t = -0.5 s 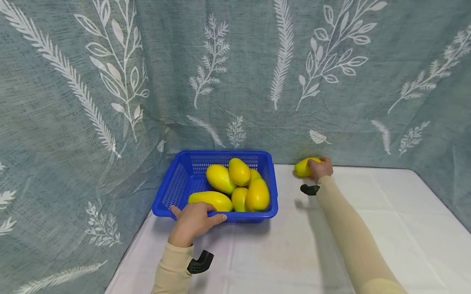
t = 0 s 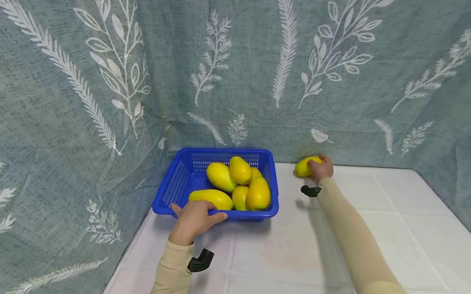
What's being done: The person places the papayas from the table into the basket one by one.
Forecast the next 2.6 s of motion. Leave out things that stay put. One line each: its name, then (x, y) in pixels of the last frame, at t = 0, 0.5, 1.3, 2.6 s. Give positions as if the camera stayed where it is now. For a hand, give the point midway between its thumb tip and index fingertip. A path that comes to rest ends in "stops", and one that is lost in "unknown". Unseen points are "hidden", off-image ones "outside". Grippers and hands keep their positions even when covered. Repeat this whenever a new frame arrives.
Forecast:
yellow papaya: (309, 167) (313, 172) (290, 155) (235, 191)
right hand: (303, 159) (309, 162) (282, 144) (220, 179)

